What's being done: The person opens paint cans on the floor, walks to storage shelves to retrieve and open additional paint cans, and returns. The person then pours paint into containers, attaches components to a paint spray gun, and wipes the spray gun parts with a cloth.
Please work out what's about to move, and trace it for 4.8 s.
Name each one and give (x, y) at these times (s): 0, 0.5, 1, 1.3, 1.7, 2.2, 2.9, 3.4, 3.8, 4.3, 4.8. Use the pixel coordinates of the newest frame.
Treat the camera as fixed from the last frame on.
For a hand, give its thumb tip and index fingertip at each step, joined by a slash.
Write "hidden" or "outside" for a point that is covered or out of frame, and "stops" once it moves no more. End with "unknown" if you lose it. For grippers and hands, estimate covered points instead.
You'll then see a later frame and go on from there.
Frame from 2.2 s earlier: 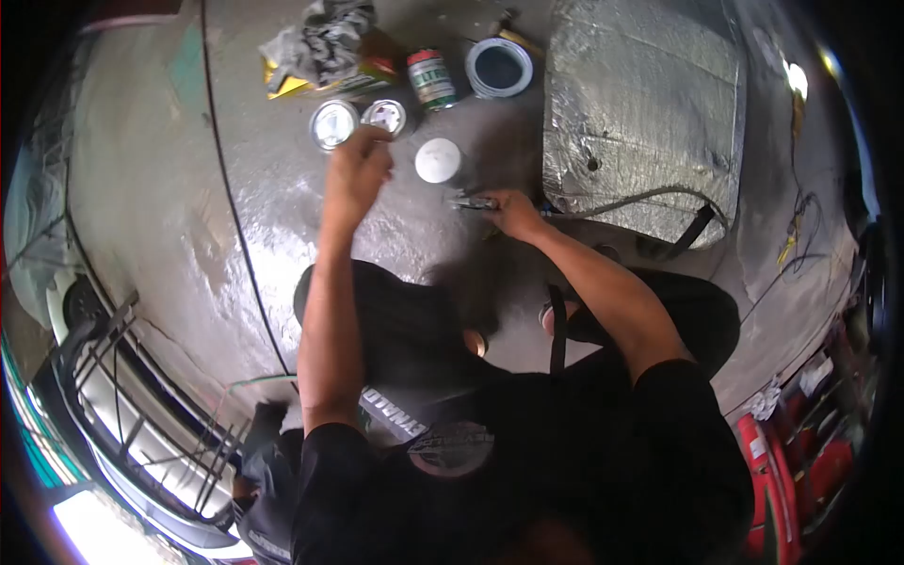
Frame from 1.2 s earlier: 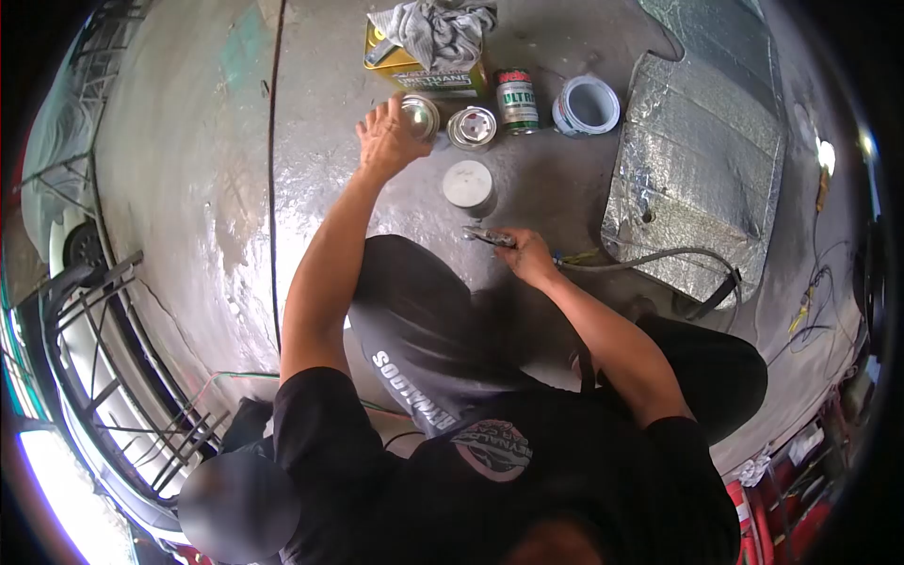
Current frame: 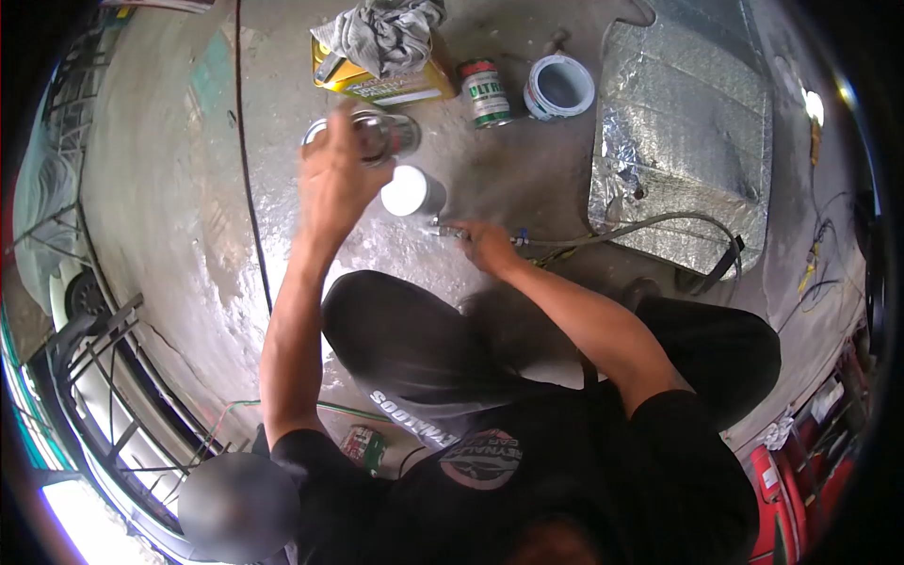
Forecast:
small can with punctured lid: (383, 137) (347, 209) (362, 206) (359, 209) (359, 209) (359, 209) (359, 209) (359, 209) (359, 209) (358, 207) (371, 205)
paint spray gun with cup and hose: (441, 223) (414, 167) stops
green and red Ultra can: (483, 93) (483, 93) (481, 91) (481, 86) (479, 140) stops
silver foil sunshade: (681, 144) (681, 144) (681, 144) (681, 144) (681, 144) (684, 141) (739, 127) stops
left hand: (387, 160)/(357, 102) (353, 223)/(319, 185) (370, 225)/(336, 180) (347, 215)/(306, 184) (447, 209)/(434, 163) (541, 234)/(537, 209) (537, 260)/(534, 231) (542, 256)/(536, 220) (285, 177)/(276, 167) (340, 179)/(312, 156) (368, 221)/(347, 196)
right hand: (458, 243)/(446, 224) (426, 187)/(426, 168) (478, 119)/(493, 77) (470, 113)/(508, 67) (483, 166)/(500, 114) (610, 167)/(609, 161) (617, 123)/(618, 84) (590, 43)/(580, 22) (461, 194)/(439, 178) (368, 231)/(358, 186) (376, 229)/(368, 188)

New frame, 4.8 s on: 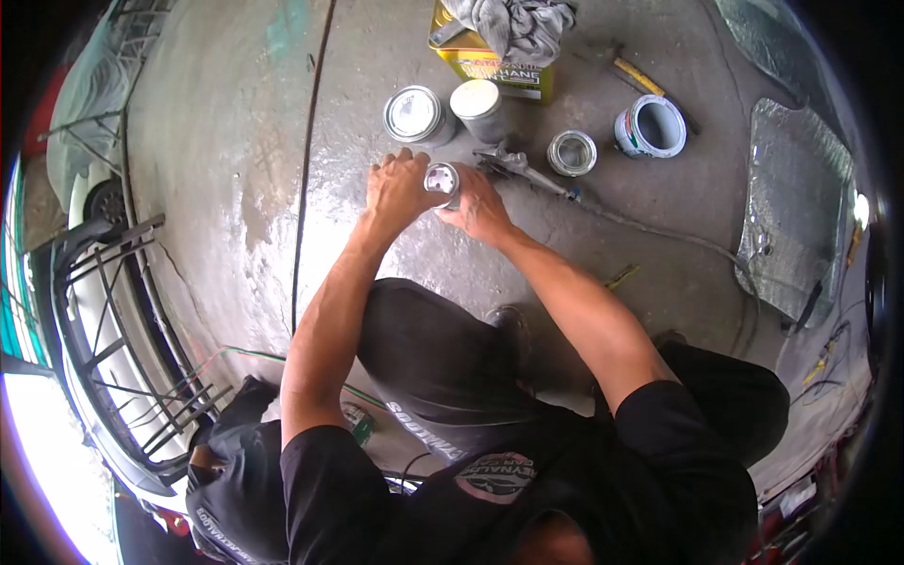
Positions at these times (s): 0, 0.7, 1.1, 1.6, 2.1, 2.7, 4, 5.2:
silver-lidded paint can: (418, 116) (418, 116) (418, 116) (418, 116) (418, 110) (307, 343) (117, 379) (98, 42)
small can with punctured lid: (444, 185) (441, 188) (442, 184) (447, 192) (505, 233) (645, 457) hidden hidden
left hand: (439, 199)/(423, 168) (437, 184)/(425, 174) (450, 197)/(433, 173) (454, 190)/(429, 153) (441, 130)/(396, 84) (328, 373)/(258, 338) (111, 380)/(108, 379) (97, 40)/(93, 44)
right hand: (440, 210)/(445, 166) (442, 210)/(452, 168) (442, 210)/(453, 168) (450, 216)/(460, 173) (507, 258)/(515, 206) (619, 499)/(694, 406) unknown

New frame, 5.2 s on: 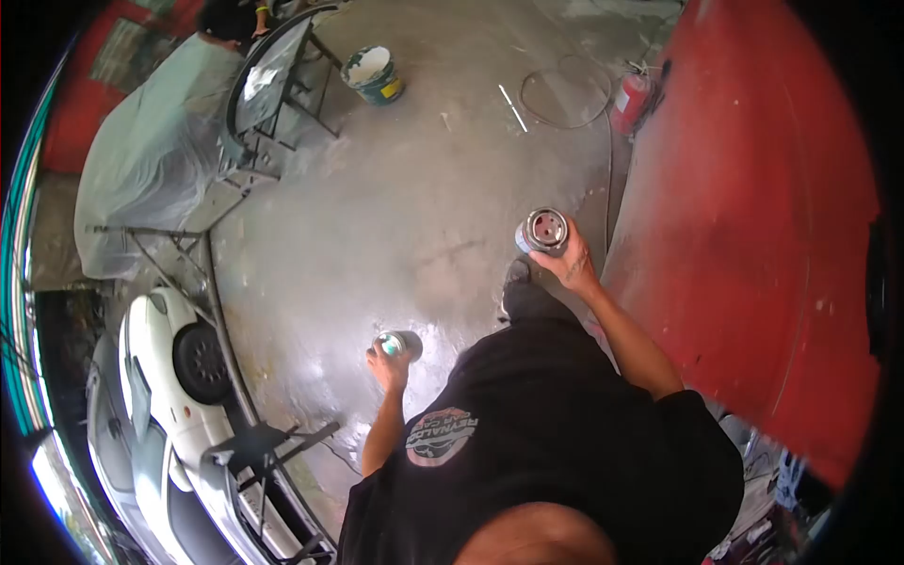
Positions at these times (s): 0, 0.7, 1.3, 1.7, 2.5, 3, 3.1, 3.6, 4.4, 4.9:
silver-lidded paint can: (397, 346) (393, 128) outside outside outside outside outside outside outside outside
small can with punctured lid: (544, 232) outside outside outside outside outside outside outside outside outside
left hand: (409, 354)/(382, 341) (408, 141)/(388, 130) outside outside outside outside outside outside outside outside
right hand: (533, 251)/(547, 218) (463, 19)/(476, 5) outside outside outside outside outside outside outside outside

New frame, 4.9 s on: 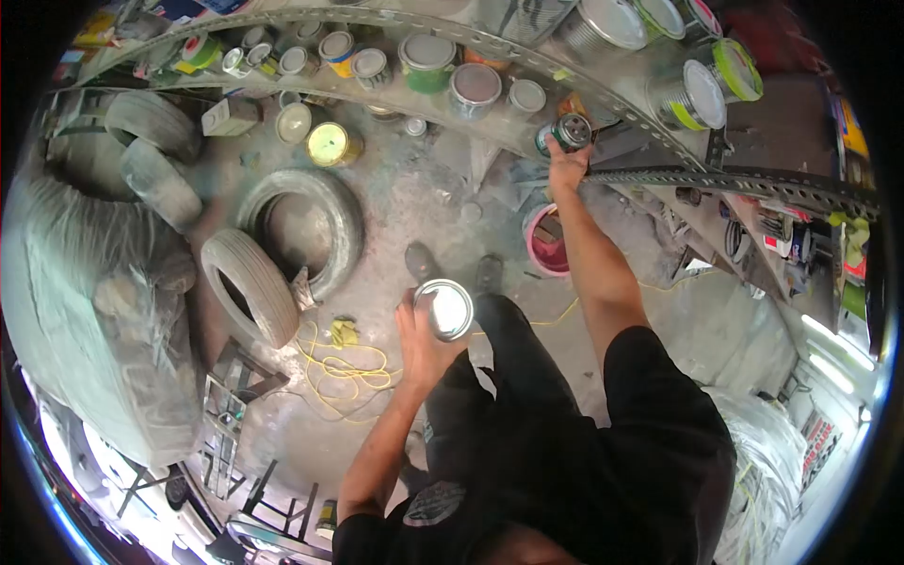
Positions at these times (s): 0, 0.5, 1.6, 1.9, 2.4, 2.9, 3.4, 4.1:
silver-lidded paint can: (444, 309) (443, 247) (445, 235) (447, 221) (503, 127) (500, 102) stops
paint can with dusty pink lid: (475, 90) (475, 90) (461, 85) (438, 85) stops
left hand: (462, 327)/(432, 290) (460, 267)/(428, 222) (466, 253)/(430, 214) (466, 241)/(434, 198) (520, 151)/(493, 105) (517, 145)/(501, 88) (281, 286)/(335, 209) (562, 296)/(547, 219)
right hand: (544, 138)/(583, 134) (508, 131)/(514, 122) (478, 91)/(474, 93) (454, 96)/(455, 96) (501, 289)/(498, 280) (521, 339)/(518, 327) (539, 308)/(532, 292) (586, 294)/(585, 274)

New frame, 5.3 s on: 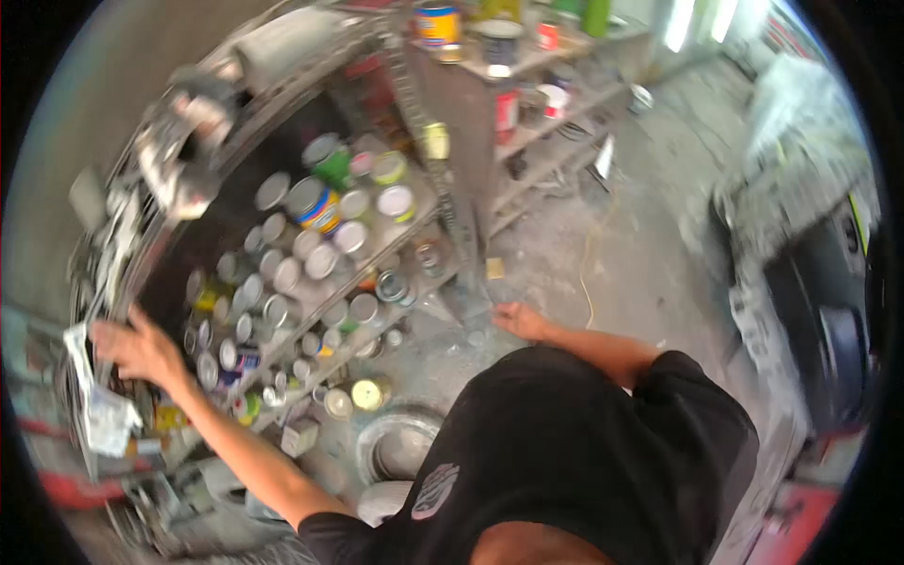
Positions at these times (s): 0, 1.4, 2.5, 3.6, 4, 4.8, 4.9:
ribbed metal can with rag at the lid: (199, 396) (199, 396) (199, 396) (199, 396) (201, 400) (203, 428) (213, 440)
left hand: (134, 304)/(96, 321) (329, 296)/(306, 290) (573, 445)/(573, 450) (482, 484)/(487, 487) (438, 498)/(442, 497) (264, 463)/(247, 480) (252, 451)/(225, 475)
right hand: (495, 321)/(491, 310) (533, 292)/(529, 284) (575, 267)/(571, 268) (329, 440)/(316, 431) (196, 415)/(177, 397) (200, 429)/(175, 433) (212, 442)/(187, 446)

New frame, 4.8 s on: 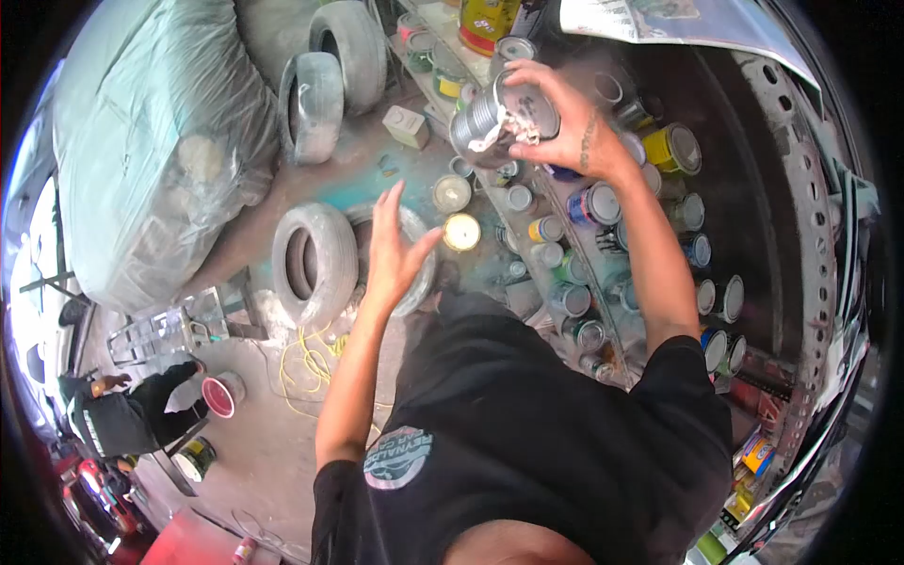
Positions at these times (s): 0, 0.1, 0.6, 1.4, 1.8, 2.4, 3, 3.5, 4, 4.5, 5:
ribbed metal can with rag at the lid: (501, 121) (483, 148) (427, 243) (420, 248) (448, 212) (470, 175) (459, 208) (451, 216) (453, 233) (446, 247) (445, 250)
left hand: (439, 235)/(398, 183) (466, 232)/(413, 162) (409, 300)/(389, 224) (388, 271)/(400, 222) (407, 225)/(437, 202) (412, 164)/(467, 163) (405, 195)/(467, 198) (394, 219)/(455, 213) (398, 249)/(446, 233) (383, 253)/(433, 236) (428, 287)/(381, 215)
right hand: (517, 146)/(512, 81) (498, 182)/(489, 113) (432, 286)/(429, 232) (414, 270)/(414, 225) (441, 243)/(431, 167) (484, 153)/(476, 111) (430, 175)/(422, 158) (445, 233)/(434, 169) (459, 257)/(446, 194) (452, 288)/(434, 211) (447, 307)/(445, 228)

